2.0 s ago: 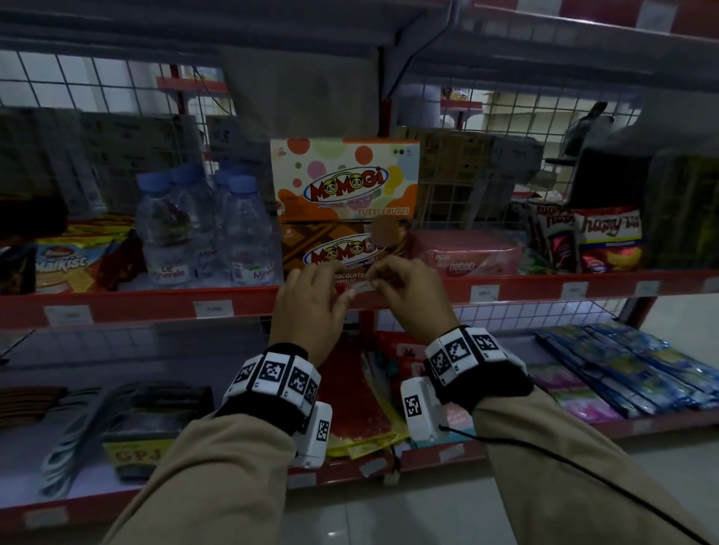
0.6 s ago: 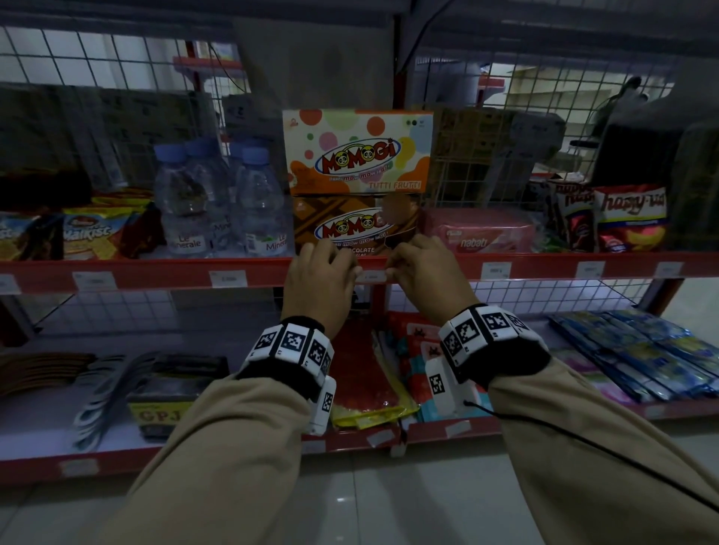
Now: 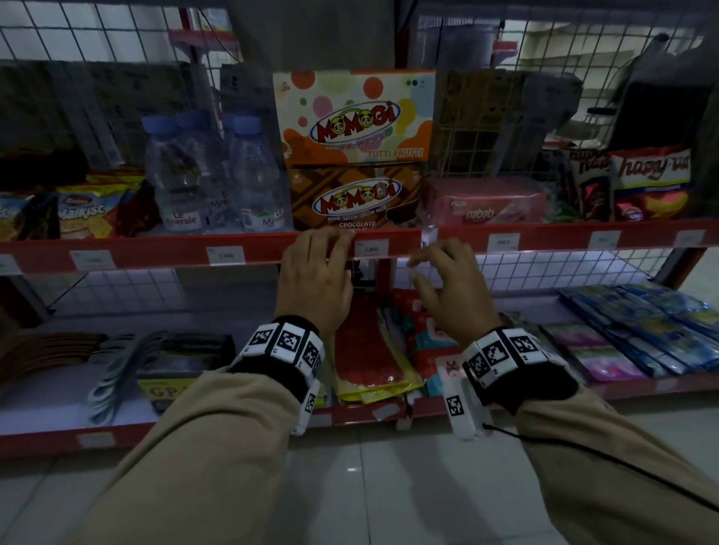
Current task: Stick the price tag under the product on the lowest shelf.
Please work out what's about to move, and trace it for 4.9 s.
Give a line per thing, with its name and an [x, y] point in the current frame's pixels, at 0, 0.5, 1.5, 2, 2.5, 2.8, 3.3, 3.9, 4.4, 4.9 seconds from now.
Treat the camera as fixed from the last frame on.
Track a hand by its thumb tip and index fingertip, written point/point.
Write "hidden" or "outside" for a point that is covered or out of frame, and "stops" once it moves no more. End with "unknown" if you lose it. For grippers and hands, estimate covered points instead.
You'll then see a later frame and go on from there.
left hand: [347, 276]/[346, 236] [384, 407]/[390, 375] [357, 443]/[366, 407] [358, 438]/[367, 409] [363, 433]/[373, 406] [363, 429]/[368, 406] [371, 416]/[367, 408] [361, 423]/[364, 411] stops
right hand: [415, 275]/[413, 268] [418, 415]/[411, 402] [407, 435]/[400, 403] [391, 415]/[392, 410] [392, 409]/[392, 408] [389, 407]/[389, 404] [383, 413]/[384, 383] [394, 399]/[390, 396] [386, 420]/[387, 412] [393, 419]/[392, 415]

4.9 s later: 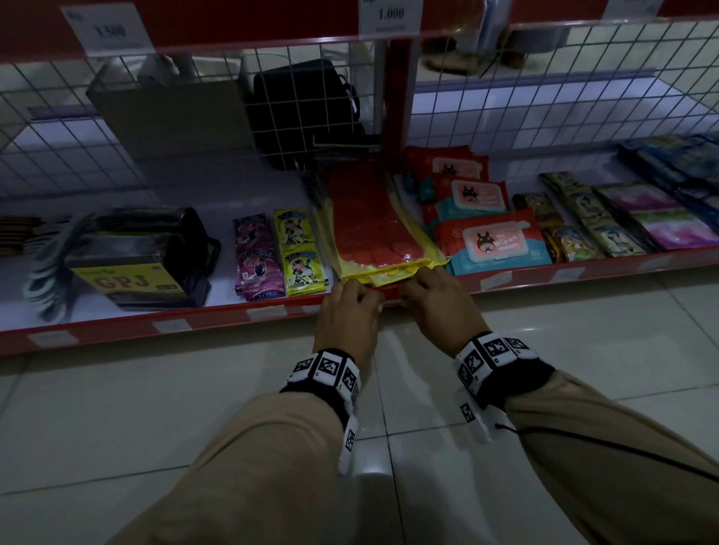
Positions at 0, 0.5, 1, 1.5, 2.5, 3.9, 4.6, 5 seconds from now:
white price tag marked 5.000: [631, 8] [631, 8] [631, 8] [631, 8] [631, 8] [621, 6] outside outside
left hand: [376, 304]/[374, 297] [366, 311]/[375, 292] [362, 323]/[373, 291] [405, 270]/[410, 249] outside [626, 23]/outside outside outside
right hand: [411, 302]/[409, 298] [421, 303]/[409, 294] [428, 303]/[419, 293] [457, 263]/[451, 248] [687, 3]/outside outside outside outside

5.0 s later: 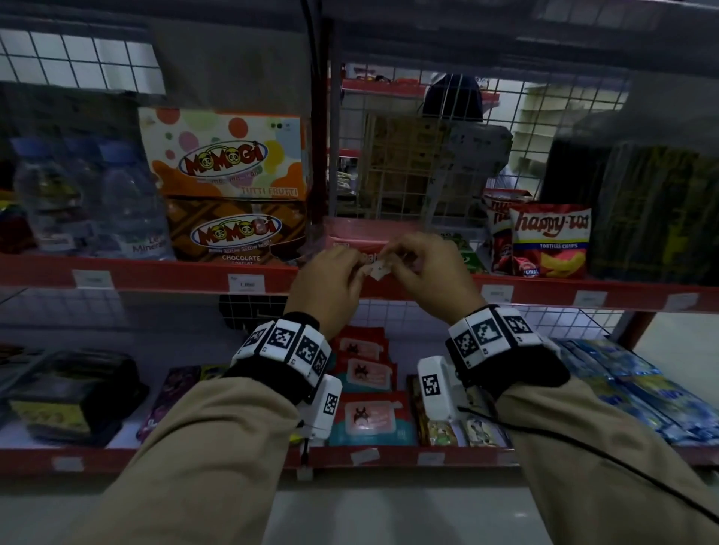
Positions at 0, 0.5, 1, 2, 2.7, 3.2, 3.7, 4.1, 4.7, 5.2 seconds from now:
white price tag marked 5.000: [379, 269] [383, 268] [379, 284] [378, 290] [379, 284] stops
left hand: [367, 268]/[363, 268] [373, 284]/[369, 265] [367, 282]/[362, 278] [362, 283]/[361, 274] [356, 379]/[365, 342] [353, 477]/[361, 446] [345, 492]/[352, 451] [346, 486]/[356, 454] [349, 489]/[359, 456] [354, 471]/[357, 450]
right hand: [389, 256]/[381, 248] [394, 267]/[387, 267] [391, 282]/[390, 276] [393, 290]/[399, 278] [403, 402]/[404, 390] [400, 490]/[386, 459] [388, 478]/[386, 453] [385, 470]/[382, 449] [381, 470]/[374, 455] [381, 449]/[377, 445]

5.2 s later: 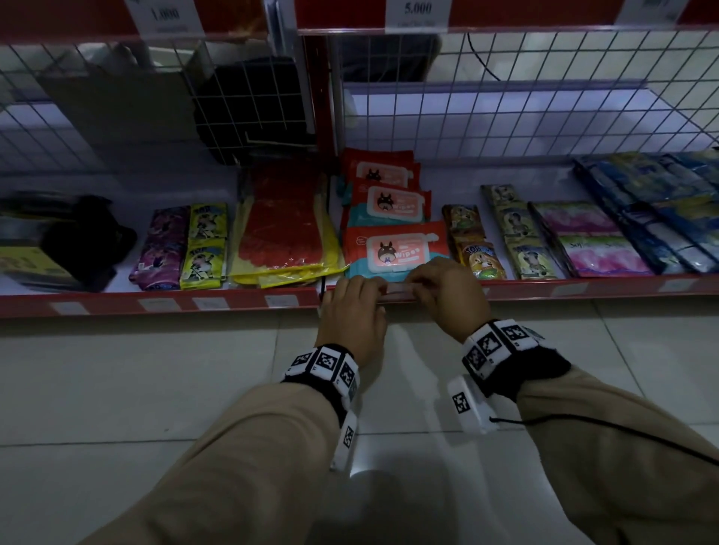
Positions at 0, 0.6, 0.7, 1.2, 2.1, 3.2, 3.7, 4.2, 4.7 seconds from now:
left hand: [380, 309]/[383, 287] [384, 289]/[375, 290] [385, 292]/[377, 292] [389, 295]/[382, 288] [381, 297]/[385, 290] [373, 295]/[383, 285] [372, 303]/[389, 281] [455, 222]/[461, 202] [551, 61]/outside
right hand: [413, 286]/[407, 282] [403, 284]/[398, 273] [401, 279]/[394, 272] [411, 280]/[401, 271] [420, 298]/[419, 288] [433, 300]/[425, 285] [456, 305]/[448, 283] [537, 205]/[533, 183] [639, 26]/outside

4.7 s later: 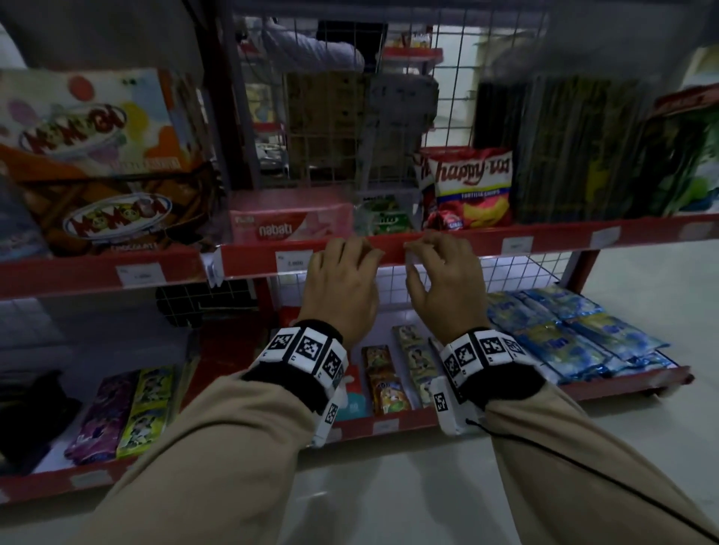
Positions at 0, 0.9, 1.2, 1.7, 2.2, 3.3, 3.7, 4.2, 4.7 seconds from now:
white price tag marked 2.000: [415, 255] [415, 255] [421, 250] [420, 250] [408, 225] [405, 254] stops
left hand: [371, 284]/[375, 250] [380, 263]/[387, 244] [382, 254]/[385, 249] [382, 253]/[384, 247] [396, 228]/[386, 215] [393, 240]/[386, 240] [393, 240]/[385, 238] [381, 246]/[384, 241] [371, 258]/[382, 237]
right hand: [412, 266]/[412, 246] [413, 258]/[418, 239] [414, 256]/[415, 235] [414, 251]/[411, 240] [414, 230]/[416, 213] [420, 249]/[414, 241] [421, 250]/[416, 243] [422, 252]/[422, 242] [437, 255]/[428, 239]

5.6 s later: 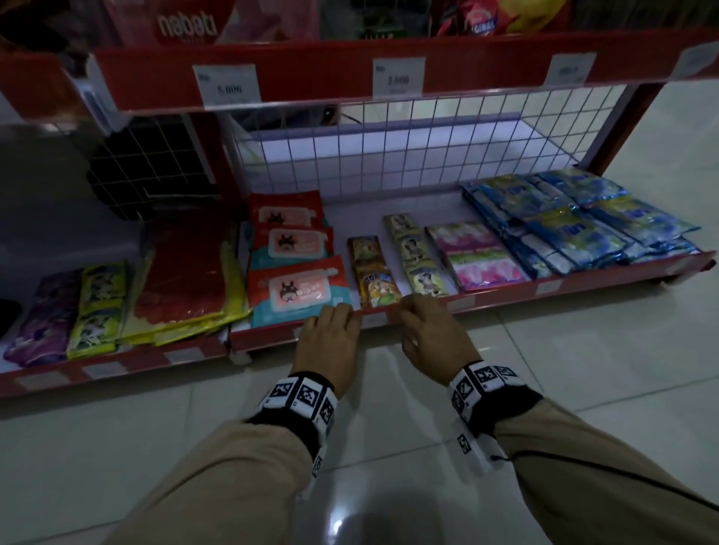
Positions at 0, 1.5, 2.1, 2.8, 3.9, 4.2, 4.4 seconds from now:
small white price tag: [374, 320] [370, 321] [375, 312] [384, 307] [387, 320] stops
left hand: [350, 335]/[357, 313] [356, 343]/[360, 312] [359, 313]/[358, 312] [362, 327]/[367, 311] [364, 336]/[370, 311] [357, 339]/[370, 311] [363, 342]/[370, 313]
right hand: [407, 337]/[397, 316] [387, 323]/[385, 315] [366, 321]/[371, 308] [403, 303]/[395, 300] [409, 319]/[406, 313] [427, 323]/[425, 308] [443, 323]/[443, 306]

